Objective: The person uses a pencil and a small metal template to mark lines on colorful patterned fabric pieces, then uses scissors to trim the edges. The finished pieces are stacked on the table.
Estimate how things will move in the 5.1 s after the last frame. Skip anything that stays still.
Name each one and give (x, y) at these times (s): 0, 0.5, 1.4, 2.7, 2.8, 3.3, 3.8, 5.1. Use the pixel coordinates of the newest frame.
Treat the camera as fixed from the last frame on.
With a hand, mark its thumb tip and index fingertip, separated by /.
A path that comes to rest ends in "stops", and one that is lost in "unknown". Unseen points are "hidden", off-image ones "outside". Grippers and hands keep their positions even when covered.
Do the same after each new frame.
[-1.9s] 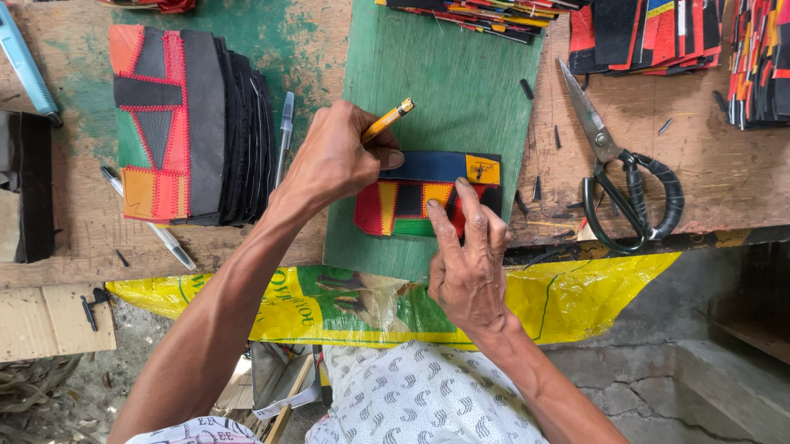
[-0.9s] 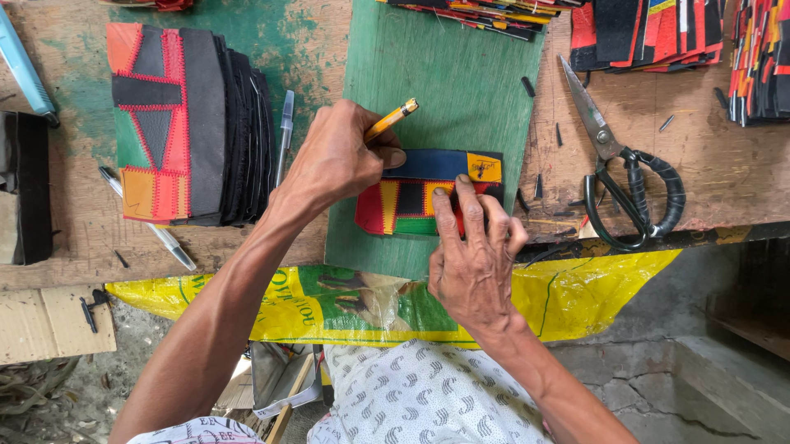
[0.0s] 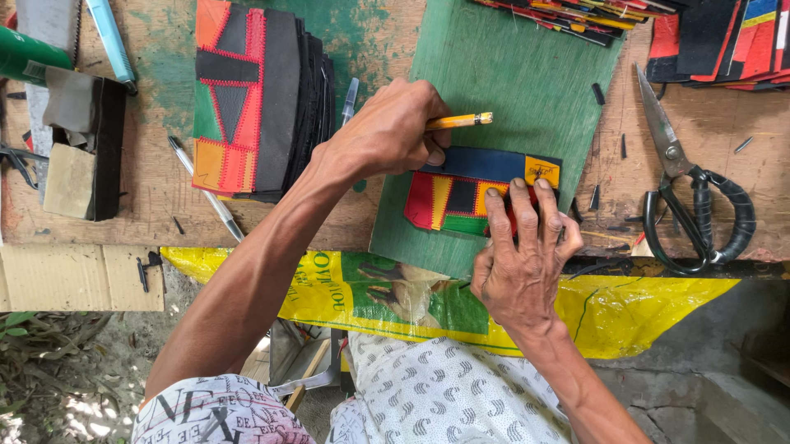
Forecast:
yellow pencil: (444, 122) (445, 120) (461, 132) (463, 126) (463, 130) (463, 134) outside (611, 171)
blue and yellow template: (494, 165) (492, 165) (496, 169) (497, 164) (497, 164) (493, 165) (486, 169) (475, 171)
left hand: (428, 156)/(437, 136) (422, 150)/(436, 137) (429, 153)/(435, 143) (427, 154)/(440, 140) (428, 155)/(443, 137) (427, 156)/(434, 139) (497, 20)/(484, 39) (572, 177)/(598, 156)
right hand: (499, 245)/(493, 193) (499, 245)/(493, 193) (567, 178)/(560, 164) (571, 181)/(535, 171) (549, 186)/(532, 176) (514, 221)/(502, 168) (484, 224)/(471, 168) (464, 231)/(464, 183)

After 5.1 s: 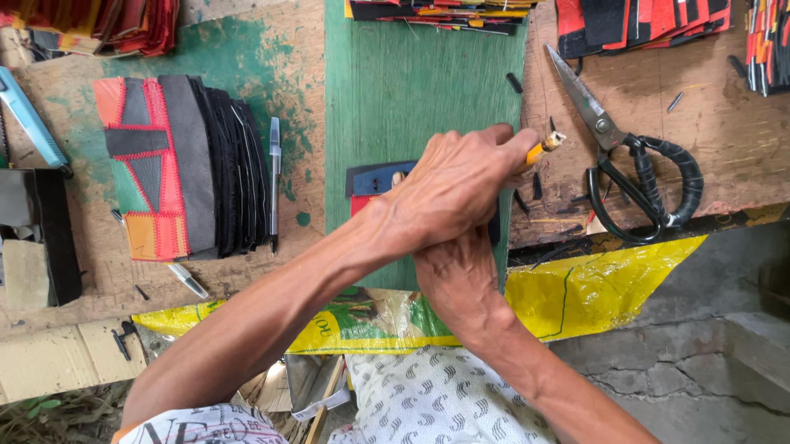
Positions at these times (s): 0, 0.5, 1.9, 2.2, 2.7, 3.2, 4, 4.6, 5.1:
yellow pencil: (533, 154) (529, 141) (492, 111) (328, 177) (336, 190) (338, 192) (363, 174) (443, 119) (488, 129)
blue and yellow template: (413, 178) (398, 175) (418, 176) (416, 180) (410, 187) (414, 181) (415, 182) (441, 173) (417, 167)
left hand: (498, 167)/(517, 141) (494, 159)/(521, 133) (467, 142)/(485, 112) (344, 182)/(336, 172) (348, 190)/(341, 180) (348, 195)/(341, 186) (371, 188)/(364, 176) (447, 151)/(448, 132) (463, 169)/(485, 137)
right hand: (417, 238)/(405, 192) (419, 237)/(408, 190) (421, 235)/(402, 194) (428, 233)/(380, 184) (428, 231)/(378, 183) (431, 230)/(381, 182) (423, 231)/(398, 187) (409, 231)/(407, 184) (407, 236)/(404, 193)

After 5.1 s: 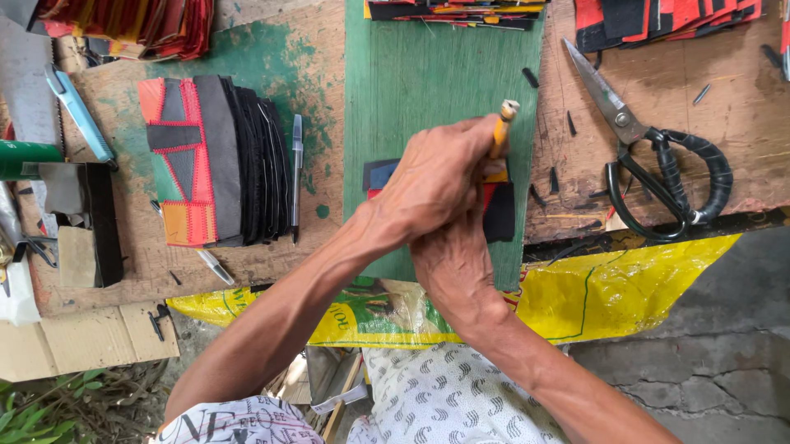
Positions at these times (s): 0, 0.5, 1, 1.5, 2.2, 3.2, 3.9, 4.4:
yellow pencil: (500, 136) (464, 130) (284, 199) (310, 200) (429, 174) (309, 202) stops
blue and yellow template: (432, 173) (437, 169) (445, 163) (446, 158) (484, 153) (454, 241) stops
black-handled scissors: (636, 137) (636, 137) (636, 137) (636, 137) (636, 137) (631, 145) (503, 321) (488, 322)
patchwork piece with green rectangle: (439, 201) (439, 201) (439, 201) (439, 201) (439, 201) (428, 222) (354, 261) (374, 263)
left hand: (475, 174)/(496, 144) (474, 149)/(485, 133) (360, 170)/(355, 166) (378, 182)/(368, 177) (463, 161)/(464, 155) (403, 196)/(407, 170) (404, 273)/(393, 235) (429, 275)/(423, 246)
right hand: (421, 240)/(419, 198) (448, 225)/(429, 192) (513, 164)/(504, 146) (514, 161)/(505, 142) (511, 167)/(506, 133) (655, 229)/(677, 182) (479, 365)/(479, 353) (462, 344)/(466, 336)

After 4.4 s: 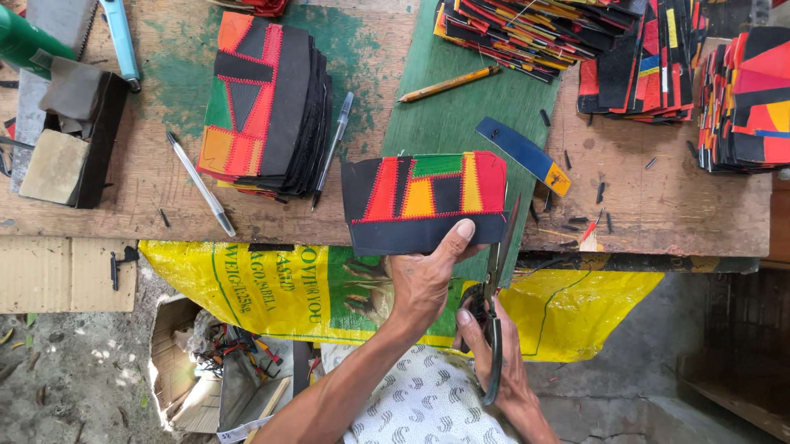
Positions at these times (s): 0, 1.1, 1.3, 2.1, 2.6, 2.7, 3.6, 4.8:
blue and yellow template: (523, 155) (523, 155) (523, 155) (569, 173) (591, 180) (580, 186) (423, 121) (483, 181)
black-handled scissors: (494, 290) (624, 218) (617, 211) (610, 206) stops
patchwork piece with green rectangle: (425, 202) outside outside outside outside hidden hidden hidden
patchwork piece with green triangle: (253, 96) (253, 96) (253, 96) (273, 112) (460, 218) (463, 217) (459, 221) (452, 223)
left hand: (466, 224)/(460, 204) outside (260, 86)/(261, 7) (218, 74)/(221, 54) (395, 212)/(393, 184) (401, 206)/(398, 173) (385, 131)/(387, 114) (444, 184)/(447, 171)
right hand: (464, 312)/(462, 312) (631, 258)/(662, 240) (620, 254)/(647, 231) (564, 194)/(576, 182) (600, 211)/(609, 193) (600, 204)/(608, 191) (485, 267)/(518, 188) (477, 260)/(467, 231)

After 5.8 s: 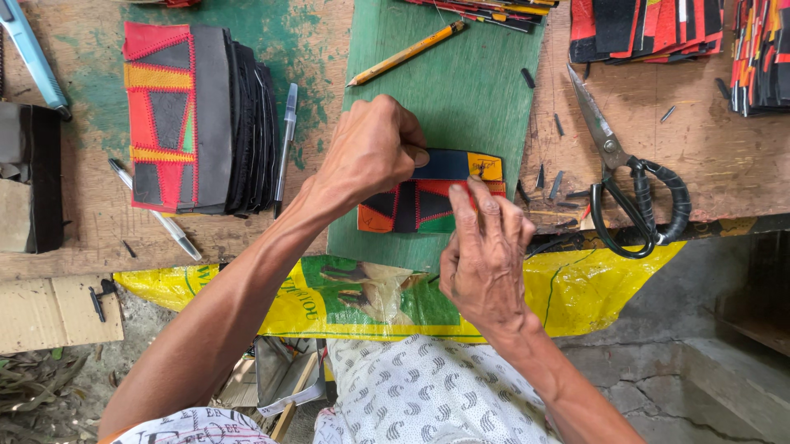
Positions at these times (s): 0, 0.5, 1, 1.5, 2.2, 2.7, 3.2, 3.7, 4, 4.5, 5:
yellow pencil: (405, 54) (405, 54) (405, 54) (405, 54) (405, 54) (399, 58) (409, 66) (463, 101) (537, 124) (556, 144) (557, 143)
blue and yellow template: (447, 165) (439, 167) (440, 165) (440, 165) (440, 164) (431, 168) (434, 164) (453, 167) (410, 165) stops
left hand: (413, 155)/(417, 142) (383, 161)/(396, 144) (371, 154)/(387, 143) (371, 156)/(389, 144) (382, 166)/(383, 149) (369, 88)/(357, 58) (360, 103)/(362, 84) (486, 143)/(479, 132) (496, 168)/(509, 148) (518, 160)/(528, 157) (512, 164)/(531, 154)
right hand: (463, 238)/(457, 187) (455, 240)/(451, 175) (460, 237)/(452, 176) (460, 238)/(453, 175) (454, 232)/(445, 169) (443, 230)/(403, 170) (436, 225)/(409, 168) (432, 226)/(410, 177) (426, 229)/(419, 190) (426, 233)/(415, 191) (430, 236)/(421, 195)

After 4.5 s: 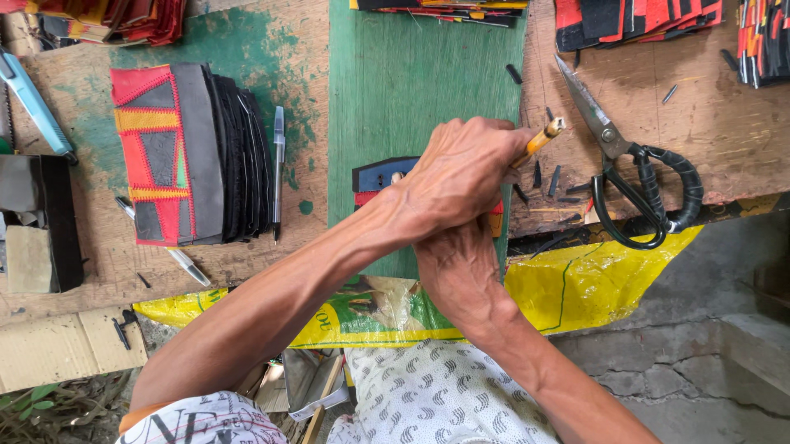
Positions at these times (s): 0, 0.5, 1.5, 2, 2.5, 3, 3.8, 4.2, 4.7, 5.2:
yellow pencil: (531, 147) (532, 146) (464, 113) (488, 103) (413, 121) (350, 143) (509, 107) (342, 169) (333, 179) (340, 185)
blue and yellow template: (405, 173) (406, 173) (458, 175) (466, 173) (434, 175) (426, 177) (424, 179) (423, 180) (422, 182) (428, 180)
left hand: (503, 162)/(513, 158) (499, 166)/(517, 155) (487, 133)/(481, 126) (485, 133)/(483, 129) (403, 151)/(413, 145) (368, 158)/(361, 151) (486, 138)/(486, 130) (359, 176)/(351, 170) (351, 179)/(346, 170) (354, 188)/(350, 181)
right hand: (422, 241)/(407, 200) (427, 243)/(414, 203) (426, 242)/(397, 192) (430, 245)/(396, 191) (432, 239)/(396, 189) (434, 236)/(389, 179) (426, 237)/(398, 188) (431, 237)/(386, 183) stops

